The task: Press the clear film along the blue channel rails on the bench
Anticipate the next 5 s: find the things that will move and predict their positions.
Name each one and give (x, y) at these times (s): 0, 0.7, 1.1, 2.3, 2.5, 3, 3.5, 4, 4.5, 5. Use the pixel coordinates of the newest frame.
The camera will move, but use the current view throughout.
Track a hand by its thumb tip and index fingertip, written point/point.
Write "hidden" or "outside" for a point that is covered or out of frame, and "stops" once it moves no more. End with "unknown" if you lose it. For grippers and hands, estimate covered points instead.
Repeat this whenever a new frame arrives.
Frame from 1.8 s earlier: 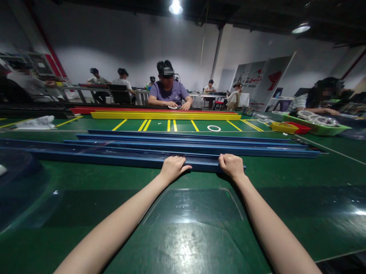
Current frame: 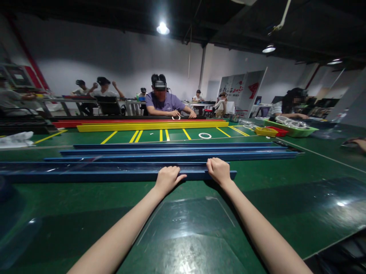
long blue channel rail lined with clear film: (90, 174) (89, 175) (89, 175) (105, 174) (105, 174) (105, 174) (105, 174) (106, 173) (108, 173) (109, 172)
right hand: (208, 161)/(210, 168) (192, 164)/(195, 170) (193, 164)/(195, 170) (213, 162)/(215, 169) (213, 163)/(215, 169) (213, 162)/(215, 169) (213, 162)/(215, 169) (212, 163)/(215, 169) (201, 163)/(204, 169) (202, 163)/(204, 168)

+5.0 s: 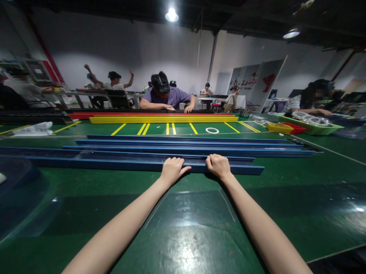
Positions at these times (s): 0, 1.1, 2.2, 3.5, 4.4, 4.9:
long blue channel rail lined with clear film: (119, 161) (132, 164) stops
right hand: (208, 157)/(211, 163) (224, 158)/(226, 165) (223, 158)/(225, 164) (204, 156)/(208, 163) stops

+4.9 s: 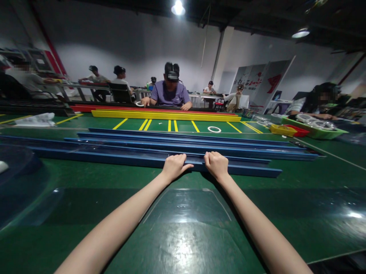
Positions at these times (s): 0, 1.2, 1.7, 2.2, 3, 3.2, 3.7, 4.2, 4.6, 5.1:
long blue channel rail lined with clear film: (133, 159) (131, 158) (132, 158) (132, 159) (144, 159) (148, 160) stops
right hand: (207, 153)/(208, 160) (201, 156)/(203, 161) (200, 157)/(203, 161) (201, 157)/(203, 161) (217, 157)/(218, 163) (221, 157)/(222, 163) stops

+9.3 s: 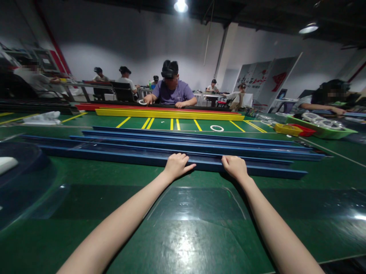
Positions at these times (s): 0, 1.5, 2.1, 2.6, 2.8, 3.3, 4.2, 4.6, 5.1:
long blue channel rail lined with clear film: (153, 158) (153, 159) (152, 159) (153, 159) (154, 159) (162, 160) (171, 161) stops
right hand: (223, 157)/(224, 165) (223, 157)/(224, 165) (214, 153)/(215, 160) (202, 154)/(204, 160) (202, 154)/(204, 159) (213, 154)/(215, 161) (225, 155)/(227, 162) stops

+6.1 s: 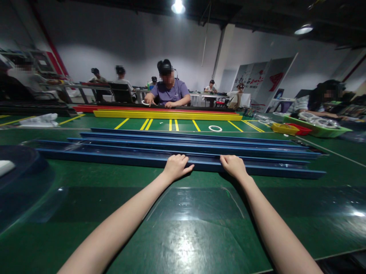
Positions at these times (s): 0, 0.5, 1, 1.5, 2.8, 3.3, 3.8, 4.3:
long blue channel rail lined with clear film: (169, 162) (169, 162) (169, 162) (169, 163) (171, 161) (184, 163) (189, 164) (189, 164)
right hand: (221, 157)/(222, 164) (221, 157)/(223, 164) (220, 157)/(222, 164) (215, 154)/(217, 161) (198, 154)/(199, 160) (212, 155)/(213, 162) (224, 155)/(225, 163) (220, 156)/(223, 164)

